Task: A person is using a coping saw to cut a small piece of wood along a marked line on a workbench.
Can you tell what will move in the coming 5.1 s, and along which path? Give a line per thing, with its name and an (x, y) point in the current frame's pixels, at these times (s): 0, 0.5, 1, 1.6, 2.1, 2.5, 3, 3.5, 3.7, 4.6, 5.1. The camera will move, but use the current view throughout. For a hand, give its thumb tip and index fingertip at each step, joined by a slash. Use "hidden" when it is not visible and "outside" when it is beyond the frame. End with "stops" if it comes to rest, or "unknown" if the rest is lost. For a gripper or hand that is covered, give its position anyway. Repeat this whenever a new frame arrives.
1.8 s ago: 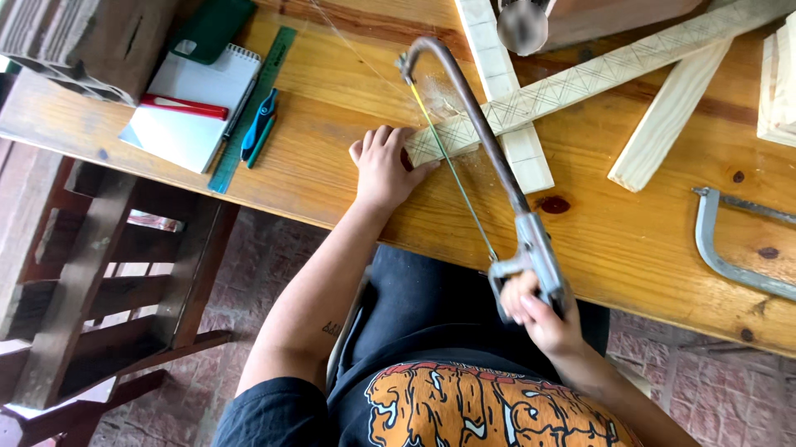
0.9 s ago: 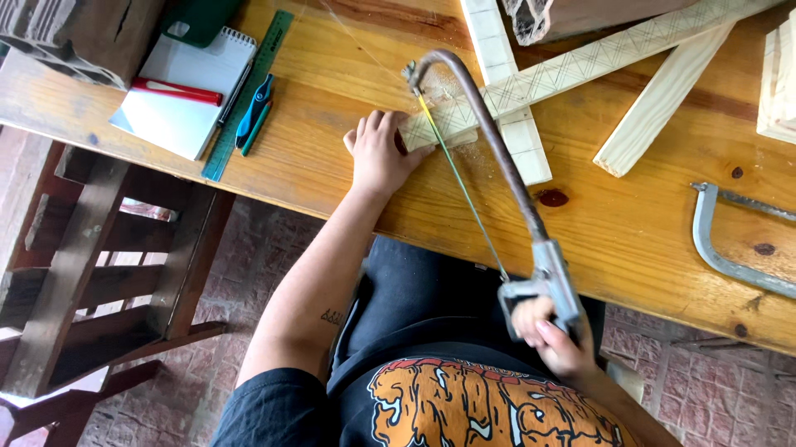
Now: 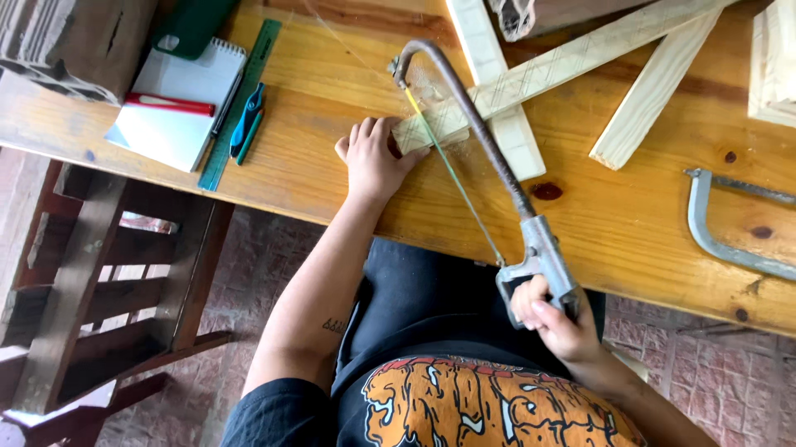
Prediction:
hacksaw with rusty frame and grey handle: (502, 171) (445, 80) (508, 175) (435, 67) (505, 187) (461, 98) (470, 124) (463, 137) (450, 83) (435, 84) (433, 80)
long wooden strip with crisscross pencil marks: (572, 60) (578, 56) (588, 63) (598, 44) (592, 48) (599, 46) (595, 44) (605, 38) (605, 41) (592, 46) (599, 42)
right hand: (530, 301)/(538, 322) (466, 195)/(476, 215) (530, 306)/(537, 324) (458, 181)/(468, 198) (532, 313)/(539, 331) (486, 217)/(493, 239) (497, 248)/(504, 270) (488, 252)/(493, 269) (467, 195)/(471, 216) (473, 188)/(457, 201) (470, 182)/(464, 212)

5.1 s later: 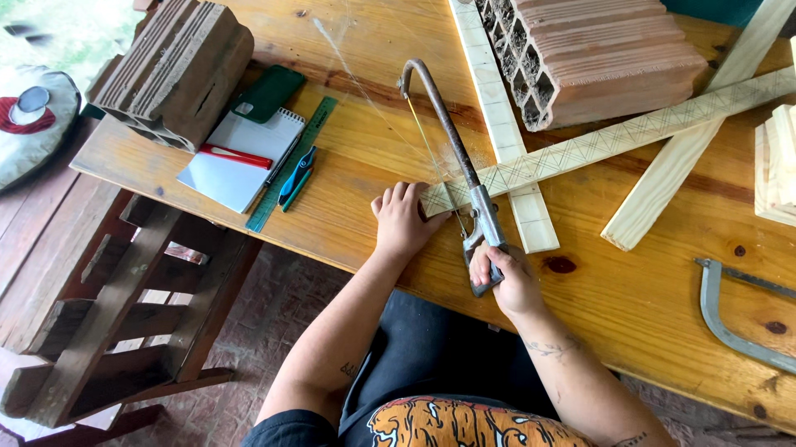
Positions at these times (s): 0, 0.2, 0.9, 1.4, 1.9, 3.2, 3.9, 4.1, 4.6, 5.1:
hacksaw with rusty frame and grey handle: (463, 159) (478, 172) (479, 180) (508, 228) (475, 170) (490, 213) (466, 165) (490, 218) (461, 155) (497, 232)
right hand: (490, 248)/(482, 275) (506, 272)/(499, 299) (516, 277)/(510, 304) (548, 335)/(538, 363) (506, 265)/(500, 296) (524, 317)/(518, 349) (495, 256)/(493, 289) (527, 320)/(522, 353) (491, 248)/(488, 281) (527, 335)/(524, 363)

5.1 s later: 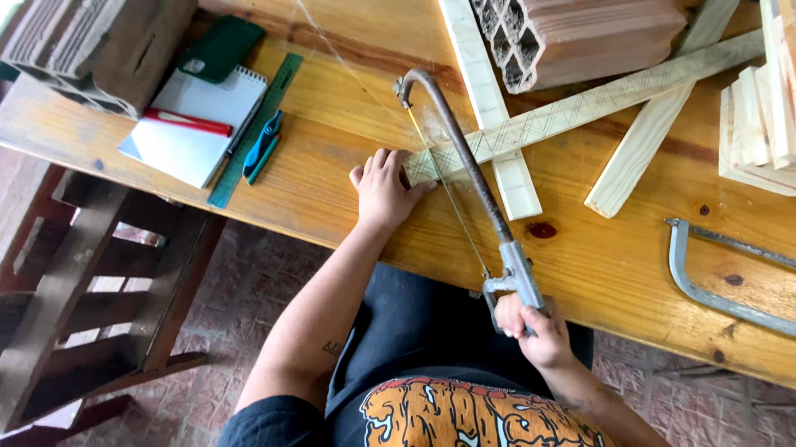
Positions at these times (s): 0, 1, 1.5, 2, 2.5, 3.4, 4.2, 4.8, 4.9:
hacksaw with rusty frame and grey handle: (488, 201) (501, 201) (465, 122) (493, 203) (460, 135) (466, 133) (461, 127) (474, 182) (473, 160)
right hand: (520, 304)/(515, 331) (533, 307)/(525, 338) (499, 215)/(491, 246) (526, 311)/(520, 338) (498, 232)/(493, 264) (499, 235)/(492, 267) (493, 226)/(488, 259) (510, 282)/(506, 312) (506, 263)/(500, 292)

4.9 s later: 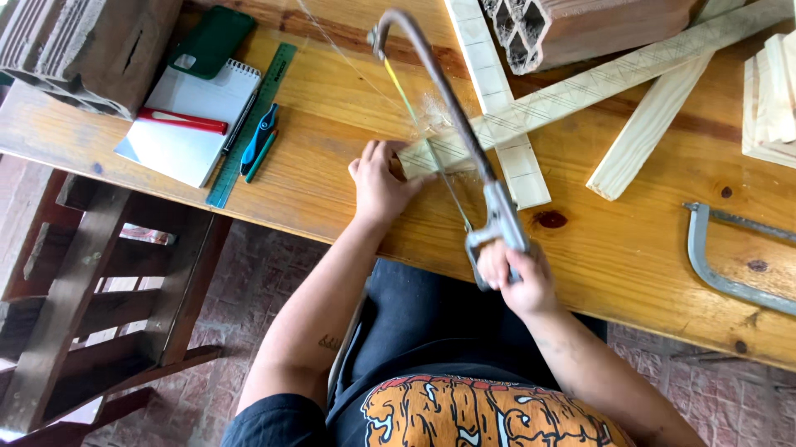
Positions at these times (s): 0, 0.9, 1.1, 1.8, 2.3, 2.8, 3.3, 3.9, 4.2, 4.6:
hacksaw with rusty frame and grey handle: (473, 147) (468, 150) (476, 143) (482, 149) (487, 155) (473, 122) (476, 134) (493, 139) (485, 122) (471, 103)
long wooden strip with crisscross pencil marks: (592, 84) (594, 90) (593, 84) (578, 96) (581, 97) (580, 85) (572, 92) (569, 100) (567, 89) (569, 90)
left hand: (435, 182)/(406, 149) (431, 172)/(410, 147) (428, 168)/(408, 142) (427, 160)/(413, 142) (429, 156)/(425, 144) (433, 159)/(426, 145) (432, 156)/(420, 145) (435, 158)/(423, 152) stops
right hand: (510, 254)/(504, 285) (505, 267)/(503, 292) (511, 261)/(506, 286) (526, 290)/(519, 314) (529, 295)/(522, 320) (513, 248)/(506, 281) (525, 260)/(517, 292) (546, 275)/(537, 306) (529, 245)/(523, 281) (509, 210)/(503, 245)

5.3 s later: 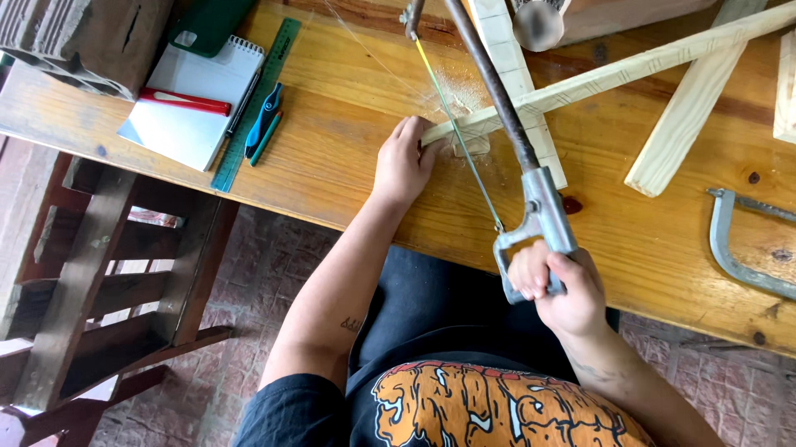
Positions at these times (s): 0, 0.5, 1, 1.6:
hacksaw with rusty frame and grey handle: (510, 122) (525, 156) (531, 170) (488, 97)
right hand: (550, 254)/(536, 288) (574, 309)/(560, 337) (581, 322)/(568, 349) (523, 213)/(515, 247)

